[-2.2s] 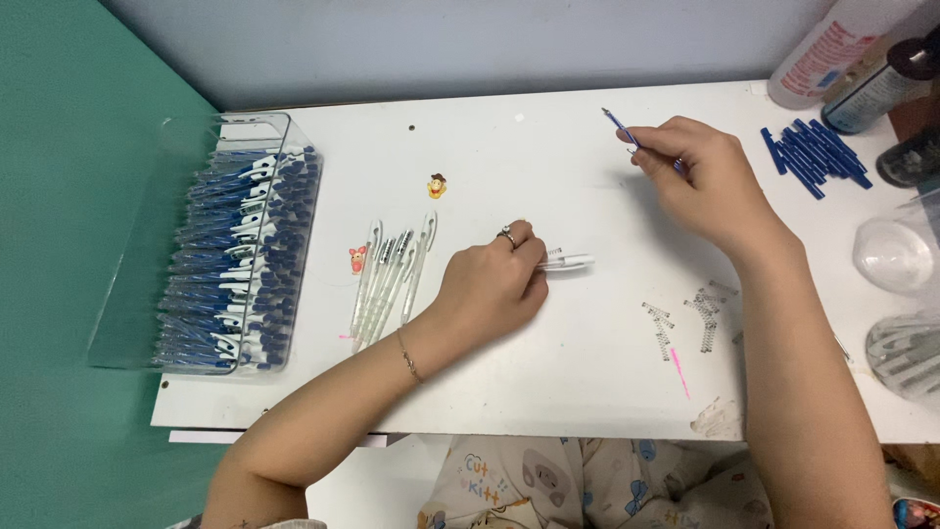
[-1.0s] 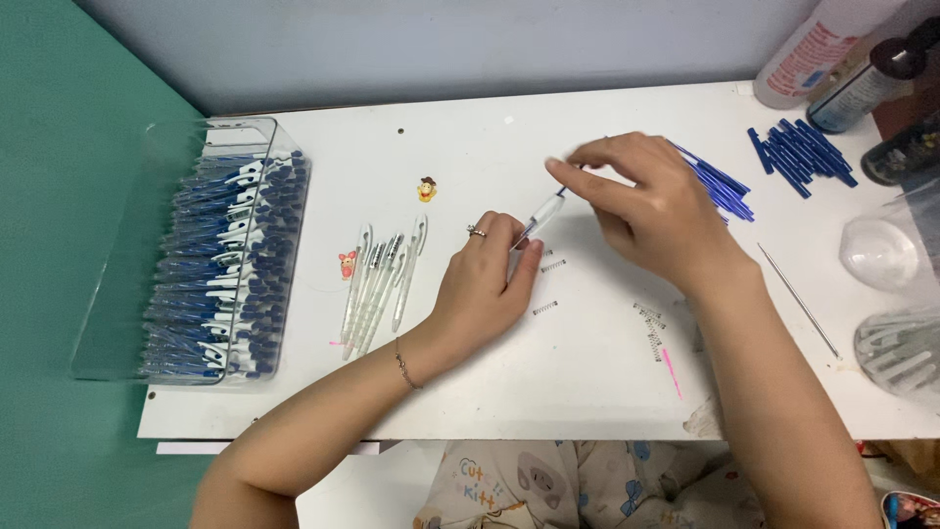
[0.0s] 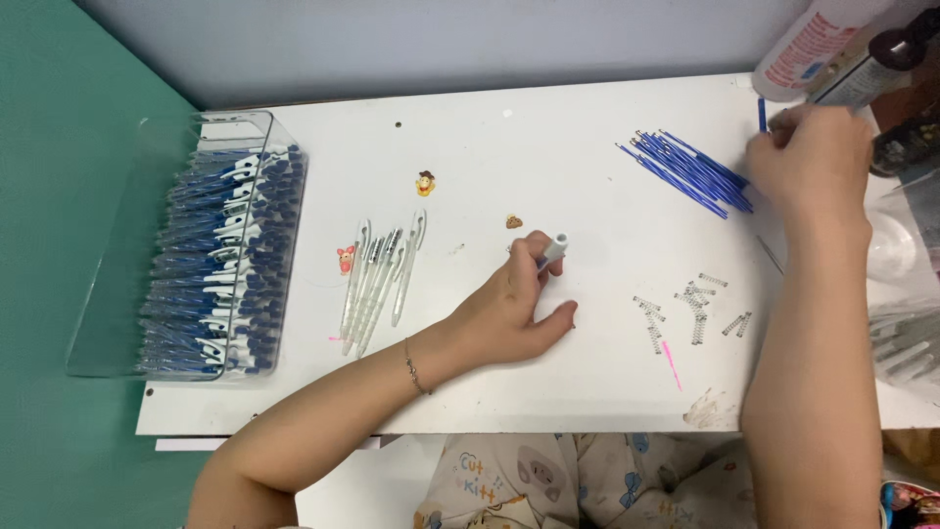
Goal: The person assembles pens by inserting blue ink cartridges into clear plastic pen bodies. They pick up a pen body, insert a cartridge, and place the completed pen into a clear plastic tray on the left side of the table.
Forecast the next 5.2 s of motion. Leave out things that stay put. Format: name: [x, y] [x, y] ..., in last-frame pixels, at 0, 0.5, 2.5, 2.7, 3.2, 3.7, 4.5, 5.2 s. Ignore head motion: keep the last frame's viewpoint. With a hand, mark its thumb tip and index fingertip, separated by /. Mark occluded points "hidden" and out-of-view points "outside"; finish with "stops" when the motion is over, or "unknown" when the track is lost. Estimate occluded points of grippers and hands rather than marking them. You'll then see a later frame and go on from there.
clear pen body with white clip: [548, 257] [567, 291] [538, 260] [538, 258] [505, 220] [561, 251] [547, 243] [555, 246]
dark blue pen plunger: hidden [611, 162] hidden hidden [550, 188] [594, 195] [576, 224] [579, 229]
left hand: [572, 307]/[542, 274] [580, 338]/[560, 291] [559, 285]/[537, 256] [559, 285]/[534, 254] [514, 235]/[533, 236] [553, 260]/[576, 269] [537, 248]/[570, 223] [543, 254]/[572, 226]
right hand: [766, 142]/[767, 127] [619, 163]/[619, 156] [921, 470]/[893, 471] [818, 359]/[792, 369] [543, 163]/[531, 138] [620, 176]/[611, 163] [591, 218]/[585, 204] [598, 201]/[581, 213]

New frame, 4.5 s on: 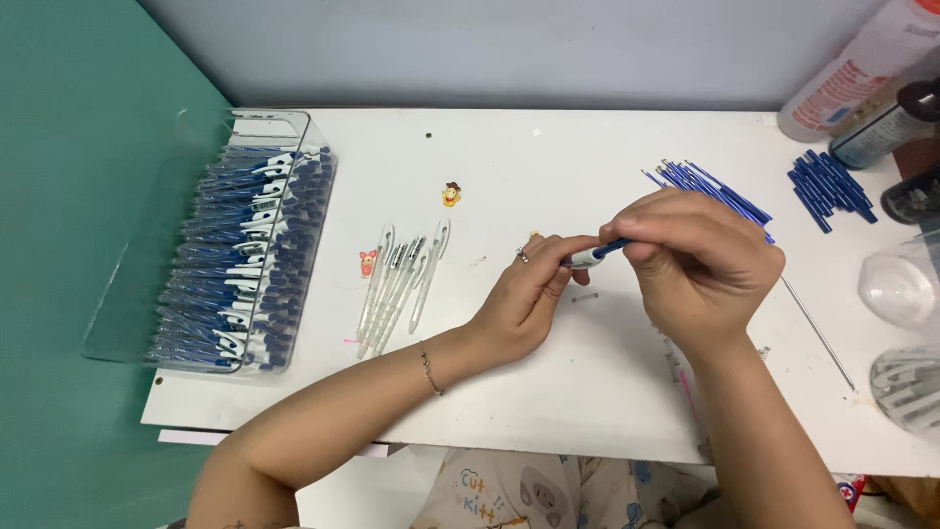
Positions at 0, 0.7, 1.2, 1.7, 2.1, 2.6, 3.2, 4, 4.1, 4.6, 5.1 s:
clear pen body with white clip: [573, 262] [580, 266] [574, 264] [577, 262] [576, 268] [431, 161] [248, 222] hidden hidden hidden hidden
dark blue pen plunger: [611, 245] [612, 251] [594, 254] [595, 232] [550, 189] [484, 124] hidden hidden hidden hidden hidden
left hand: [563, 266]/[597, 244] [568, 272]/[598, 247] [563, 274]/[584, 253] [562, 278]/[590, 250] [564, 282]/[601, 258] [417, 189]/[446, 148] [228, 238]/[251, 220] [545, 262]/[550, 253] [569, 250]/[576, 244] [552, 266]/[556, 258] [566, 237]/[567, 210]
right hand: [627, 241]/[621, 226] [633, 224]/[615, 235] [605, 253]/[603, 244] [601, 222]/[589, 223] [596, 222]/[579, 228] [624, 173]/[624, 149] [567, 238]/[554, 225] [601, 278]/[597, 273] [650, 223]/[643, 208] [692, 229]/[694, 222] [601, 208]/[587, 205]

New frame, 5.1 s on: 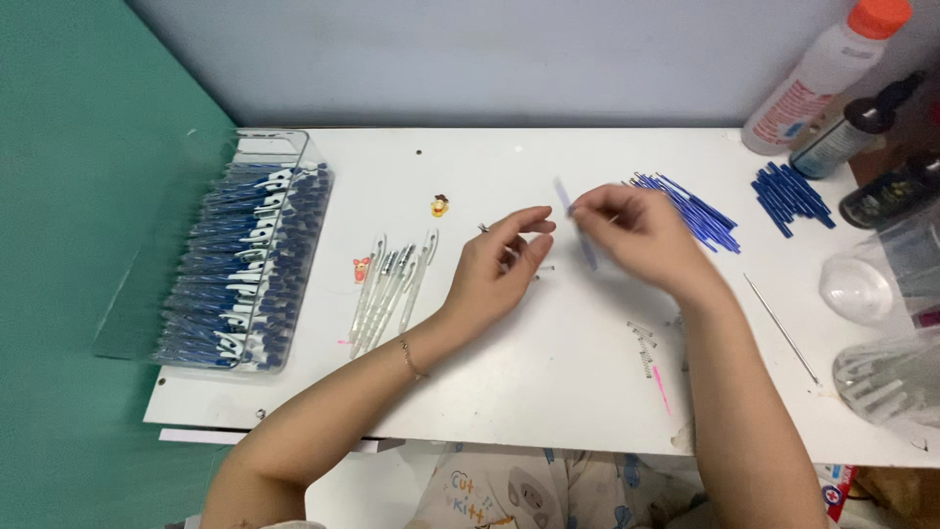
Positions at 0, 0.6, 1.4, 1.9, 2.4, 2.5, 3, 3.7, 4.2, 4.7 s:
clear pen body with white clip: [420, 281] [420, 281] [437, 260] [446, 250] [495, 221] [497, 221] [518, 236] [512, 254] [514, 259] [533, 257]
blue ink cartridge: [576, 225] [541, 262] [535, 220] [556, 198] [585, 184] [586, 183] [561, 208] hidden hidden hidden
small metal spring: hidden [553, 219] [545, 180] [556, 169] [549, 192] [550, 192] hidden hidden hidden hidden
left hand: [547, 241]/[548, 217] [550, 244]/[553, 237] [500, 200]/[510, 172] [441, 252]/[434, 257] [499, 222]/[508, 222] [500, 221]/[508, 221] [520, 238]/[529, 238] [514, 226]/[521, 236] [518, 233]/[530, 241] [528, 233]/[545, 235]
right hand: [581, 215]/[568, 212] [557, 208]/[548, 203] [524, 246]/[517, 232] [557, 215]/[538, 195] [608, 185]/[577, 170] [613, 183]/[581, 170] [577, 201]/[545, 199] [731, 215]/[722, 214] [724, 222]/[722, 220] [732, 213]/[728, 218]

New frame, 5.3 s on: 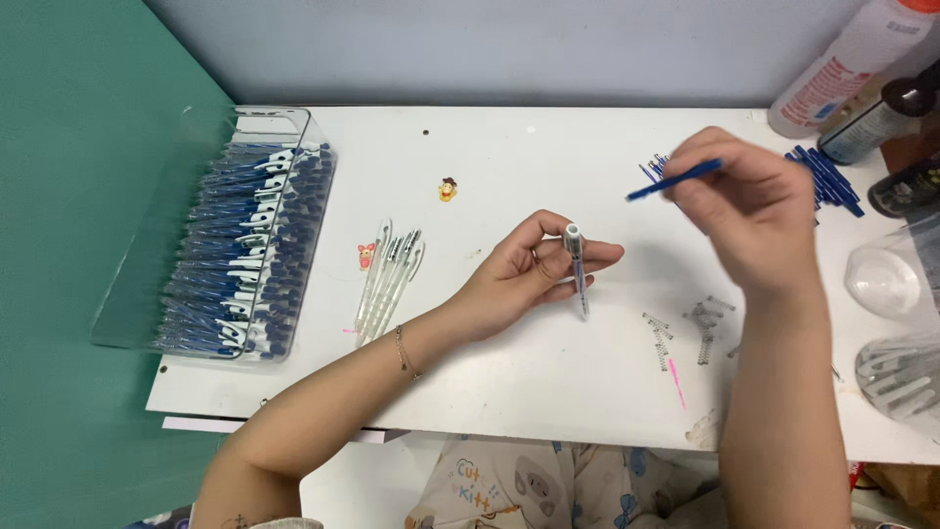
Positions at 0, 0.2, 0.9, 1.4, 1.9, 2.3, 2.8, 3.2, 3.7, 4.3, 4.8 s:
clear pen body with white clip: [577, 270] [576, 263] [571, 255] [576, 253] [573, 255] [571, 266] [574, 286] [578, 294] [459, 199] [251, 207] hidden
dark blue pen plunger: [674, 179] [626, 212] [592, 232] [589, 231] [585, 218] [585, 216] [558, 209] [533, 202] [496, 193] hidden hidden
left hand: [563, 250]/[565, 248] [569, 262]/[577, 252] [572, 264]/[578, 241] [571, 266]/[582, 241] [573, 268]/[583, 232] [570, 269]/[582, 233] [578, 274]/[589, 246] [579, 284]/[587, 254] [485, 198]/[488, 172] [250, 209]/[272, 195] [319, 221]/[331, 212]
right hand: [675, 183]/[669, 174] [627, 214]/[620, 202] [587, 241]/[583, 214] [586, 239]/[585, 208] [581, 233]/[581, 203] [583, 230]/[578, 204] [574, 232]/[565, 226] [570, 244]/[562, 239] [616, 187]/[601, 152] [579, 214]/[569, 186] [549, 278]/[539, 257]

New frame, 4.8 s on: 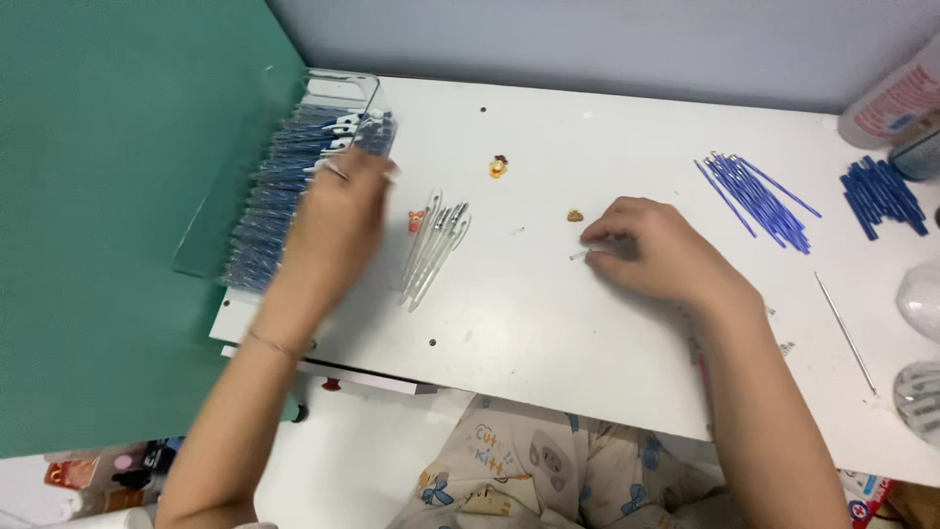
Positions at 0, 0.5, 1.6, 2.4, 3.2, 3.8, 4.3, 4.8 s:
clear pen body with white clip: hidden [469, 231] [573, 245] [571, 241] [576, 248] [582, 242] [587, 254] [588, 259]
blue ink cartridge: hidden hidden [702, 196] [606, 210] [616, 227] [667, 154] [667, 151] [673, 149]
small metal spring: [593, 245] hidden hidden hidden [630, 192] stops
left hand: [378, 183]/[391, 175] [451, 256]/[447, 238] [610, 230]/[616, 234] [601, 206]/[609, 224] [612, 219]/[614, 236] [605, 217]/[627, 221] [610, 239]/[634, 245] [609, 244]/[633, 252]
right hand: [594, 260]/[585, 239] [656, 214]/[641, 191] [729, 214]/[726, 207] [641, 162]/[638, 155] [627, 172]/[624, 165] [677, 155]/[666, 145] [687, 166]/[653, 155] [693, 163]/[657, 160]

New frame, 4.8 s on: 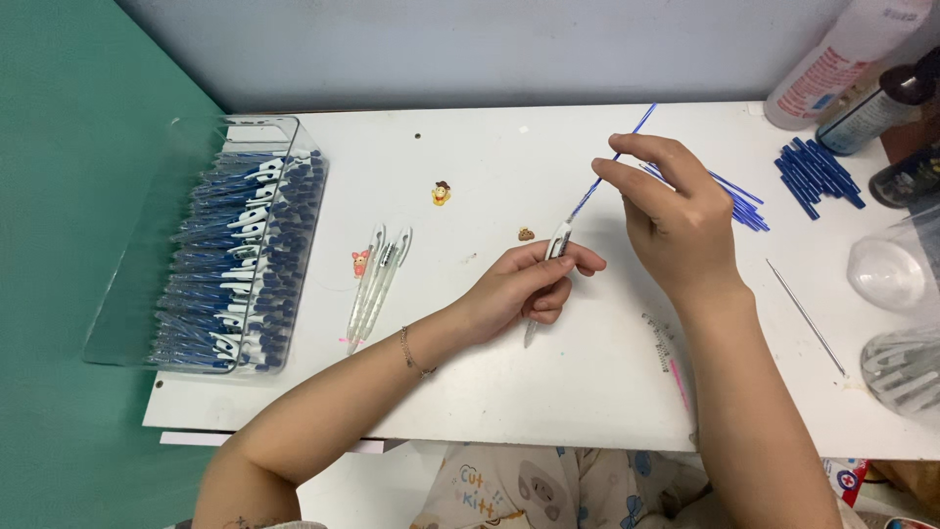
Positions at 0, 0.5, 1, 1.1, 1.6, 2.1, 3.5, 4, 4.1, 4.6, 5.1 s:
clear pen body with white clip: [548, 279] [546, 279] [547, 282] [544, 279] [555, 257] [572, 263] [553, 231] [557, 232] [550, 235] [555, 235] hidden
dark blue pen plunger: hidden hidden hidden hidden hidden hidden [569, 205] [559, 208] [551, 212] [550, 204] [529, 212]
left hand: [566, 261]/[591, 266] [566, 262]/[590, 265] [569, 266]/[595, 271] [566, 261]/[590, 267] [552, 247]/[569, 237] [569, 267]/[574, 246] [566, 244]/[566, 224] [569, 246]/[568, 221] [566, 246]/[566, 222] [571, 248]/[570, 219] [575, 252]/[570, 239]
right hand: [635, 172]/[598, 173] [634, 172]/[596, 176] [620, 177]/[585, 186] [611, 181]/[579, 193] [800, 160]/[812, 149] [825, 232]/[839, 228] [564, 192]/[573, 196] [550, 207]/[544, 198] [545, 211]/[532, 200] [549, 201]/[528, 192] [528, 216]/[511, 195]

